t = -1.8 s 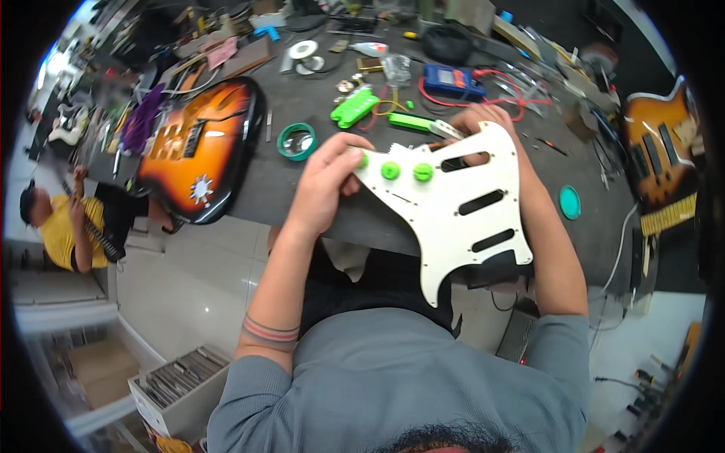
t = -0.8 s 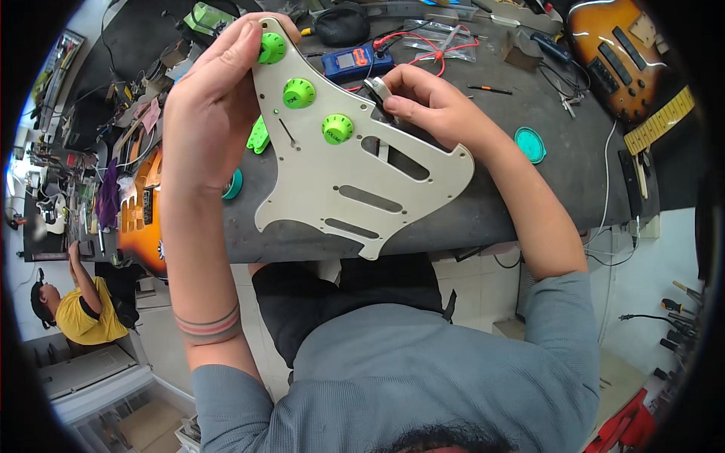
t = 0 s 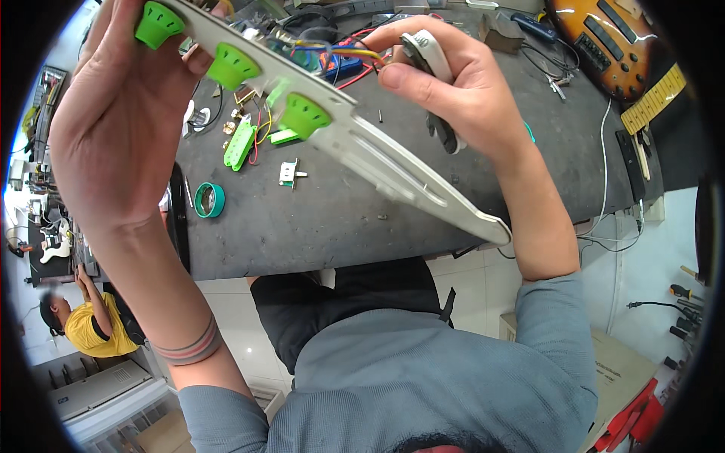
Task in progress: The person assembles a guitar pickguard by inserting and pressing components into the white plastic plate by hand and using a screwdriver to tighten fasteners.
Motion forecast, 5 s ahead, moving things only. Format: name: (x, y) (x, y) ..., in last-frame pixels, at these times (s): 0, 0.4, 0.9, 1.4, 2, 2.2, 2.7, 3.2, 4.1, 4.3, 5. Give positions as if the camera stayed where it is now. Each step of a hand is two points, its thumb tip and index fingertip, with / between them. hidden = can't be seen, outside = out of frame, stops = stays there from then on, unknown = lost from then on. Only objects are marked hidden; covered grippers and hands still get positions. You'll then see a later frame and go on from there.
white pickguard with green knobs: (340, 130) (350, 156) (375, 119) (383, 152) (389, 161) (413, 140) stops
white single-coil pickup: (428, 57) (434, 82) (467, 70) (460, 130) (484, 211) (484, 211) (453, 187) (462, 171) (465, 184) stops
white single-coil pickup with dark base: hidden hidden hidden hidden (461, 172) (460, 172) (463, 133) stops
left hand: (103, 27)/(149, 3) (136, 172)/(179, 130) (184, 170)/(225, 133) (329, 272)/(348, 258) (351, 266)/(344, 249) (348, 231)/(343, 206) (373, 217)/(361, 176) (364, 193)/(359, 162) (304, 170)/(304, 169) (291, 165)/(287, 157) (479, 277)/(495, 274)
right hand: (376, 74)/(363, 45) (391, 107)/(392, 82) (426, 84)/(427, 66) (457, 142)/(433, 123) (487, 208)/(471, 186) (478, 209)/(468, 187) (458, 187)/(446, 162) (454, 170)/(453, 139) (487, 211)/(496, 192) (482, 286)/(487, 282) (486, 305)/(488, 306)

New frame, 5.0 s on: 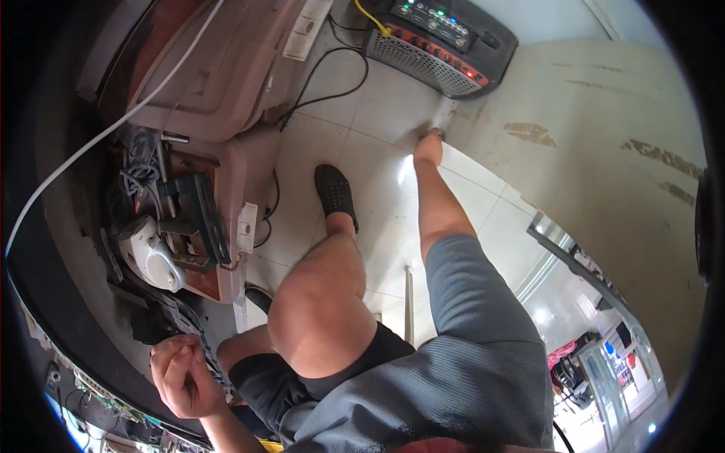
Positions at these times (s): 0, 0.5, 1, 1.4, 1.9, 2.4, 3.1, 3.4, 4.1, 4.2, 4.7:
left hand: (193, 346)/(183, 345) (226, 382)/(214, 390) outside (246, 452)/outside (341, 312)/(347, 302) (289, 268)/(282, 254) (220, 362)/(215, 347) (230, 389)/(226, 372) (108, 404)/(97, 399) (67, 356)/(59, 346) (56, 333)/(49, 326)
right hand: (426, 135)/(431, 131) (385, 141)/(382, 133) (236, 451)/(235, 446) outside/(236, 448) unknown

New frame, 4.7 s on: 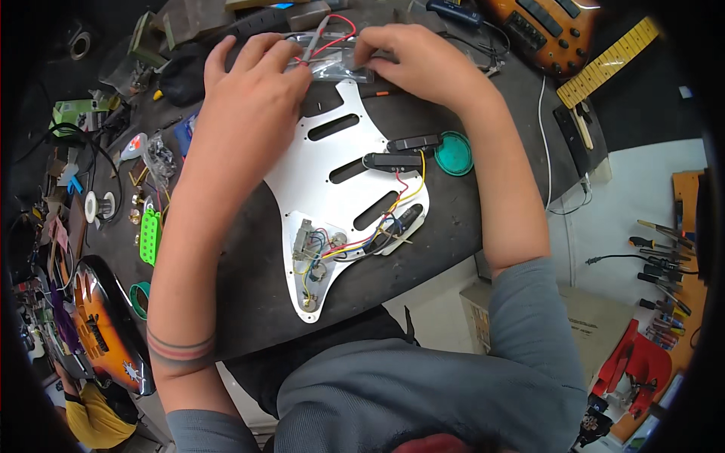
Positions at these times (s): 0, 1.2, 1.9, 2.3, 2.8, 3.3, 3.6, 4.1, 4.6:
white single-coil pickup: (397, 230) (401, 237) (413, 234) (407, 231) (396, 247) stops
left hand: (284, 90)/(298, 75) (358, 178)/(362, 157) (383, 244)/(395, 228) (387, 242)/(391, 226) (307, 228)/(309, 200) (284, 264)/(286, 234) (305, 266)/(303, 222) (311, 261)/(308, 221) (316, 256)/(311, 227)
right hand: (374, 64)/(367, 58) (430, 231)/(426, 219) (446, 235)/(444, 232) (431, 225)/(439, 224) (369, 47)/(356, 43) (346, 247)/(349, 227) (354, 253)/(345, 240) (356, 252)/(356, 238) (345, 231)/(349, 220)

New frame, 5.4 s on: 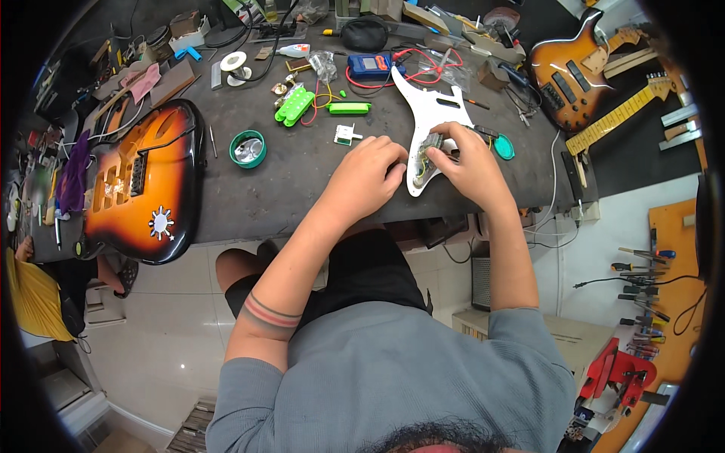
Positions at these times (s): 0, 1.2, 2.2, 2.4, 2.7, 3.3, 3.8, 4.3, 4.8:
white pickguard with green knobs: (436, 119) (440, 129) (482, 92) (482, 86) (480, 81) (484, 90) (500, 87) (503, 86) (505, 94)
left hand: (401, 168)/(401, 160) (410, 204)/(409, 175) (489, 144)/(491, 118) (487, 137)/(495, 113) (493, 136)/(490, 123) (460, 148)/(460, 139) outside outside (477, 48)/(506, 44)
right hand: (429, 152)/(439, 136) (430, 189)/(433, 178) (481, 136)/(495, 128) (485, 134)/(500, 126) (503, 134)/(513, 109) (506, 135)/(514, 108) (522, 131)/(527, 109) (512, 134)/(520, 116) (523, 141)/(537, 150)

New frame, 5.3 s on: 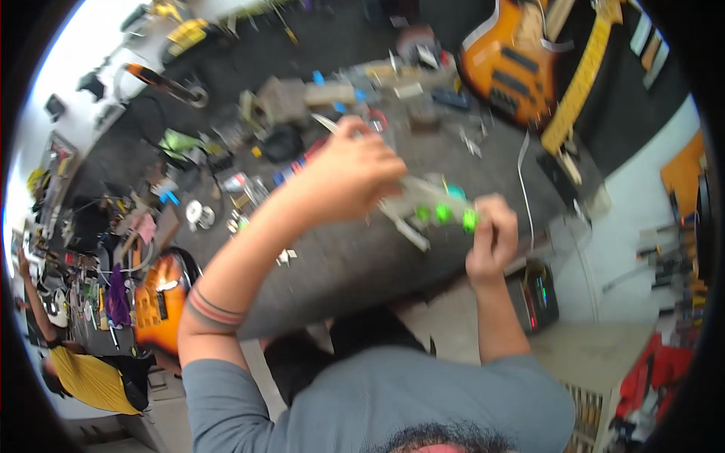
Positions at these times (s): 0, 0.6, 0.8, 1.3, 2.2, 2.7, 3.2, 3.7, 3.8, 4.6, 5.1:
white pickguard with green knobs: (408, 195) (369, 210) (355, 242) (347, 295) (343, 275) (341, 289) (357, 281) (343, 274) (345, 282) (353, 270) (345, 266)
white single-coil pickup with dark base: hidden hidden hidden (405, 206) (405, 206) (405, 206) (405, 206) (408, 214) (408, 215) (412, 228) (412, 218)
left hand: (395, 192)/(403, 177) (363, 170)/(357, 168) (341, 202)/(337, 198) (324, 271)/(321, 269) (319, 258)/(314, 255) (323, 264)/(319, 267) (340, 257)/(332, 257) (323, 254)/(316, 257) (325, 261)/(318, 264) (329, 246)/(324, 249) (324, 242)/(318, 241)
right hand: (480, 220)/(482, 217) (430, 251)/(441, 227) (414, 246)/(431, 220) (400, 242)/(401, 222) (393, 240)/(387, 222) (382, 250)/(368, 231) (372, 243)/(357, 218) (367, 236)/(352, 200) (369, 240)/(354, 211) (387, 225)/(380, 217) (421, 223)/(417, 219)

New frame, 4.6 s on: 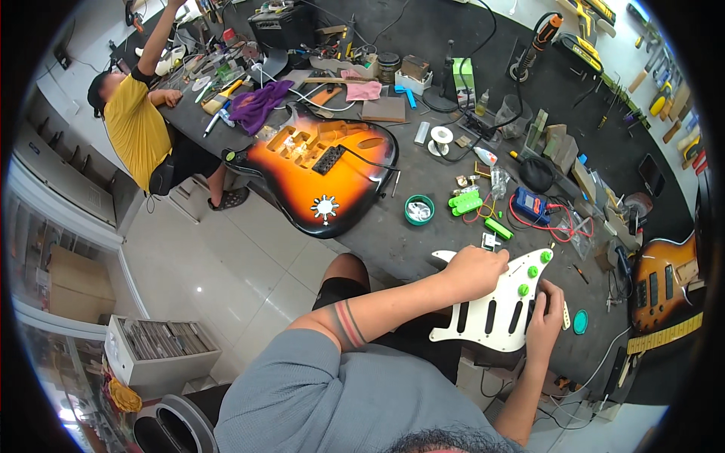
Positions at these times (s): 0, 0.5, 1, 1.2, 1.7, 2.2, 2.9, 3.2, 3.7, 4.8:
left hand: (502, 269)/(495, 267) (504, 264)/(501, 259) (449, 267)/(446, 262) (451, 267)/(442, 263) (453, 274)/(437, 272) (439, 274)/(420, 271) (425, 263)/(403, 261) (422, 261)/(399, 262) (419, 256)/(398, 262) (421, 263)/(401, 266)
right hand: (544, 295)/(543, 286) (555, 314)/(555, 309) (562, 310)/(563, 308) (565, 311)/(565, 307) (579, 311)/(576, 311) (563, 307)/(559, 309) (554, 308)/(547, 318) (547, 310)/(540, 323) (543, 310)/(536, 322) (541, 309)/(535, 321)

